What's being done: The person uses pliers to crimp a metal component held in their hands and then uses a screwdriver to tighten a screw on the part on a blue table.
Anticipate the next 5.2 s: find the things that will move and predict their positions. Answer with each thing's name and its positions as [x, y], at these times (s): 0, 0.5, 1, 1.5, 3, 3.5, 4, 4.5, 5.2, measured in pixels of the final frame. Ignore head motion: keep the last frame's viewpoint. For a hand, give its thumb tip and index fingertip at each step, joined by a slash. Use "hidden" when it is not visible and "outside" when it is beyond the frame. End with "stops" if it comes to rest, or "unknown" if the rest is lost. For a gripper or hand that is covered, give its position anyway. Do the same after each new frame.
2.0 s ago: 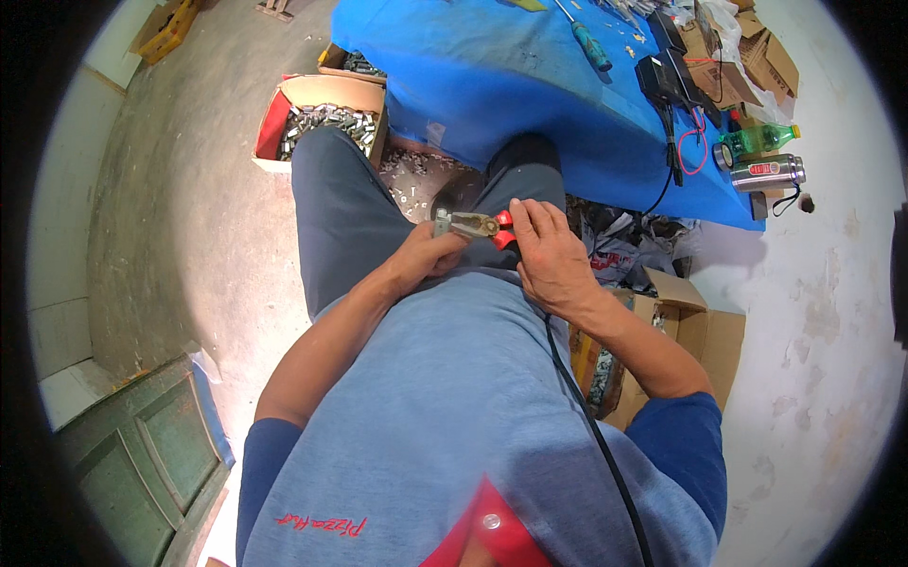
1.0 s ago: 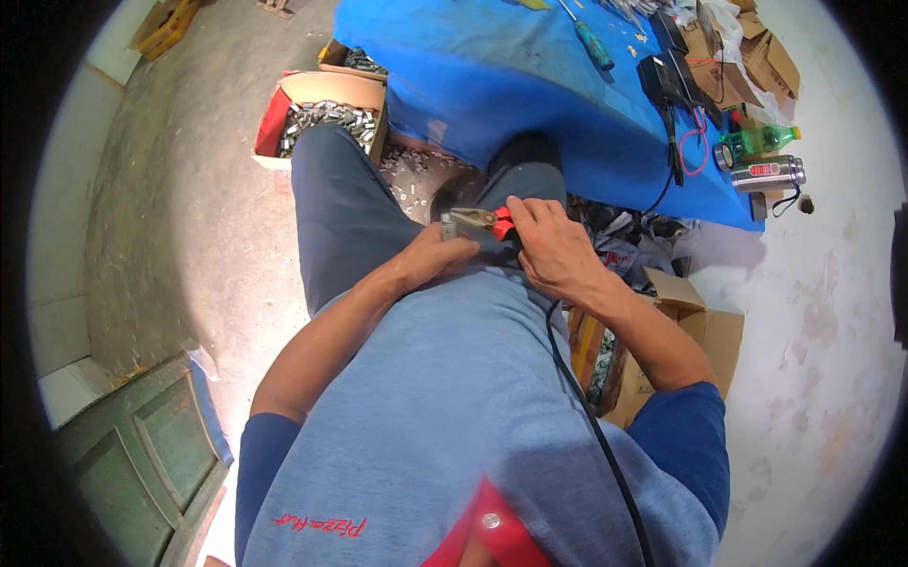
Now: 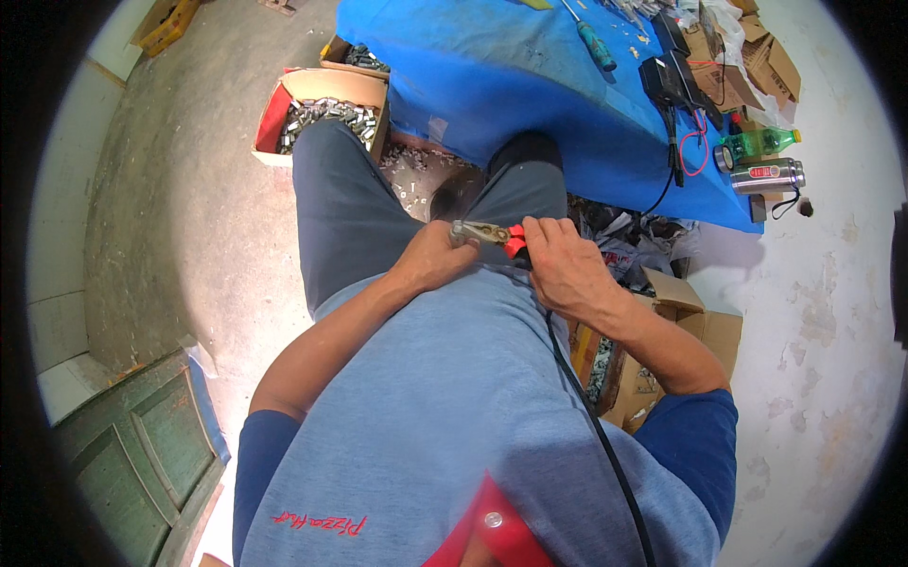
red and black pliers: [514, 241] [513, 250] [513, 260] [510, 260] [480, 202] [474, 198] [481, 192] [475, 194] [489, 193]
left hand: [473, 245]/[467, 254] [478, 237]/[467, 253] [473, 236]/[473, 245] [476, 236]/[484, 240] [488, 251]/[481, 255] [486, 253]/[481, 258] [483, 253]/[479, 259] [481, 256]/[482, 254] [475, 247]/[463, 255]
right hand: [542, 262]/[533, 221] [535, 279]/[525, 243] [533, 280]/[523, 285] [533, 273]/[521, 280] [478, 234]/[465, 211] [467, 230]/[460, 211] [472, 223]/[467, 208] [463, 230]/[461, 211] [471, 223]/[470, 206]

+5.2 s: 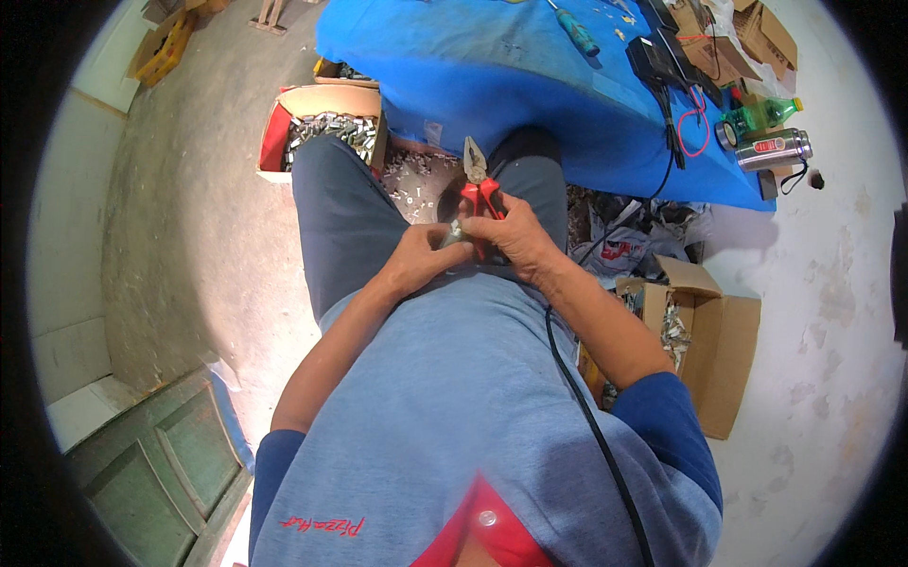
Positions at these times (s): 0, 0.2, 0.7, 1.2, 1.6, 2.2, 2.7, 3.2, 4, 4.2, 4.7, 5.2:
red and black pliers: [480, 193] [481, 201] [477, 211] [483, 211] [518, 227] [497, 233] [495, 229] [493, 229] [487, 233] [489, 234] [494, 239] [490, 229]
left hand: [470, 248]/[460, 256] [462, 252]/[449, 254] [460, 259]/[450, 258] [469, 257]/[456, 255] [460, 244]/[444, 251] [450, 230]/[441, 231] [451, 229]/[440, 229] [452, 231]/[439, 235] [454, 236]/[437, 238] [453, 237]/[436, 239] [455, 240]/[438, 242] [460, 235]/[454, 238]
right hand: [464, 224]/[462, 207] [463, 229]/[461, 213] [464, 241]/[459, 223] [480, 239]/[471, 224] [525, 271]/[506, 233] [529, 258]/[515, 206] [522, 246]/[513, 204] [518, 245]/[513, 214] [515, 245]/[509, 222] [513, 249]/[511, 235] [519, 255]/[516, 238] [513, 238]/[506, 223]

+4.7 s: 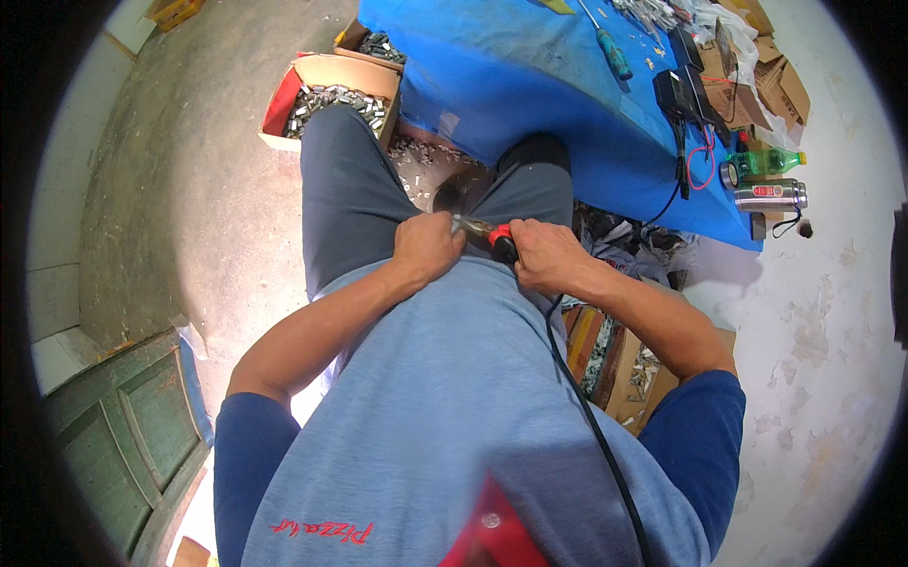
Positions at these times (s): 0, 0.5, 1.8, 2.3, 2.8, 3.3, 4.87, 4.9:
red and black pliers: [501, 238] [500, 228] [499, 248] [514, 254] [498, 242] [510, 246] stops
left hand: [461, 233]/[442, 233] [468, 229]/[459, 231] [480, 222]/[483, 229] [479, 237]/[479, 245] [471, 213]/[460, 238] [463, 222]/[466, 229] stops
right hand: [523, 257]/[522, 240] [521, 240]/[517, 225] [521, 264]/[481, 266] [541, 272]/[504, 278] [515, 271]/[498, 253] [528, 271]/[506, 269] stops

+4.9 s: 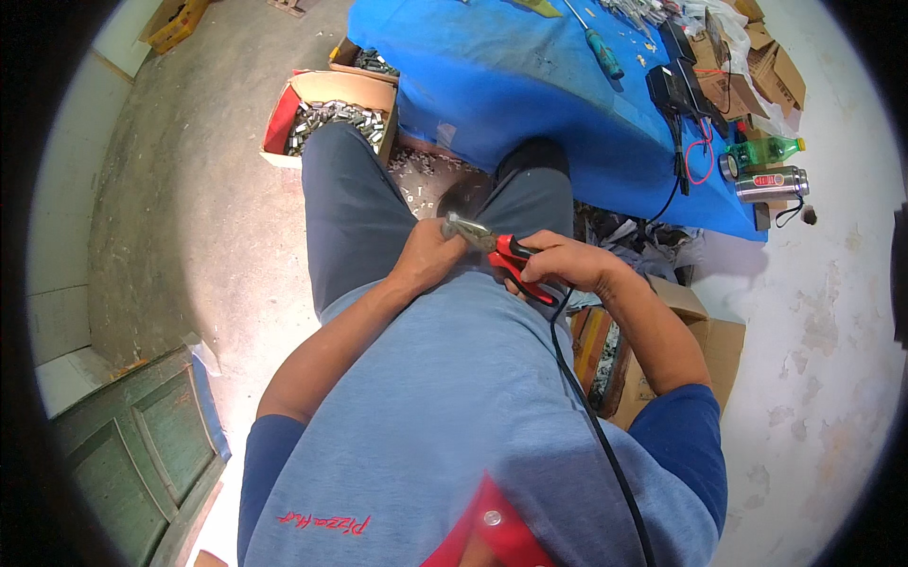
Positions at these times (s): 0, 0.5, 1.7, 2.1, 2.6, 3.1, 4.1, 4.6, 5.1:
red and black pliers: [506, 255] [507, 277] [508, 242] [504, 245] [513, 229] [482, 215] [512, 243] [527, 221] [500, 242]
small silver metal cylinder: [448, 228] [452, 245] [453, 236] [455, 245] [454, 243] [460, 245] [449, 232] [437, 224] [437, 225]
left hand: [468, 233]/[473, 240] [488, 235]/[473, 259] [491, 253]/[481, 263] [495, 261]/[490, 266] [490, 268]/[471, 279] [487, 271]/[479, 272] [476, 241]/[462, 255] [464, 236]/[447, 251] [462, 235]/[449, 251]
right hand: [523, 275]/[505, 277] [532, 279]/[508, 305] [533, 269]/[509, 226] [527, 262]/[500, 231] [510, 254]/[492, 234] [469, 250]/[459, 230] [505, 273]/[493, 248] [527, 261]/[505, 219] [521, 267]/[505, 222]

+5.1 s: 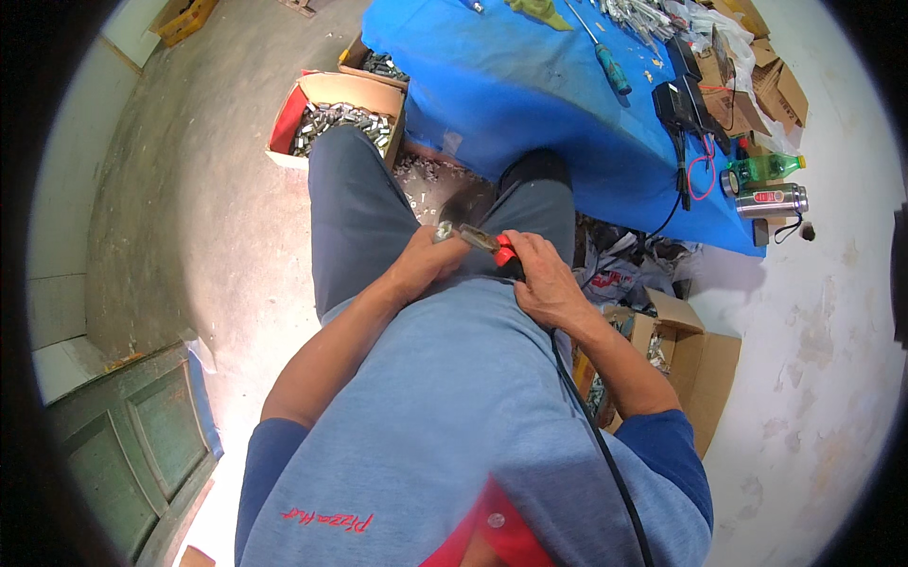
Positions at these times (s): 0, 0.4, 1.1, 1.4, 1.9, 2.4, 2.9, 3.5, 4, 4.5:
red and black pliers: [504, 252] [503, 250] [504, 255] [507, 261] [507, 265] [505, 265] [543, 236] [654, 104] [645, 104] [645, 104]
small silver metal cylinder: [443, 232] [450, 241] [453, 244] [456, 249] [460, 255] [463, 259] [455, 250] [434, 233] [437, 232] [469, 226]
left hand: [467, 244]/[454, 259] [476, 248]/[469, 261] [475, 257]/[479, 263] [479, 260]/[482, 265] [484, 266]/[488, 271] [484, 270]/[488, 271] [484, 262]/[460, 278] [465, 242]/[450, 253] [469, 231]/[455, 249] [490, 246]/[492, 251]
right hand: [523, 277]/[509, 232] [522, 278]/[507, 235] [525, 279]/[508, 238] [526, 283]/[509, 244] [524, 285]/[509, 251] [516, 283]/[507, 256] [533, 263]/[525, 242] [640, 113]/[649, 117] [541, 161]/[544, 160] [468, 207]/[463, 212]

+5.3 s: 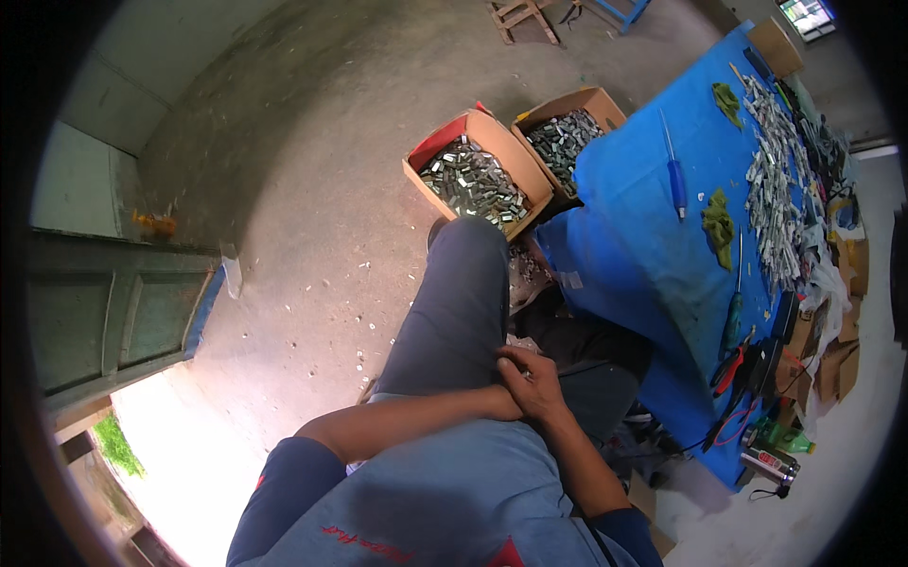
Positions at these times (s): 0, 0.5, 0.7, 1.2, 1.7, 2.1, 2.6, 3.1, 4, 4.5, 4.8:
long silver metal assembly: hidden hidden [773, 283] [773, 283] [773, 283] [763, 268] [745, 300] [692, 308] [691, 296] stops
teal-handled screwdriver: [736, 301] [736, 301] [736, 301] [736, 301] [736, 301] [736, 301] [736, 301] [736, 301] [731, 297] [700, 394] [691, 401]
left hand: [535, 401]/[541, 393] [507, 407]/[519, 402] [513, 401]/[521, 397] [648, 266]/[628, 283] [673, 258]/[654, 259] [675, 271]/[654, 270] [688, 268]/[657, 265] [699, 274]/[662, 270] [680, 298]/[667, 288] stops
right hand: [502, 361]/[501, 348] [498, 393]/[501, 369] [507, 393]/[511, 367] [681, 366]/[694, 358] [772, 295]/[778, 285] [764, 280]/[763, 277] [741, 318]/[730, 301] [709, 319]/[697, 311] [723, 310]/[733, 303] [702, 416]/[705, 400] [691, 422]/[702, 405]

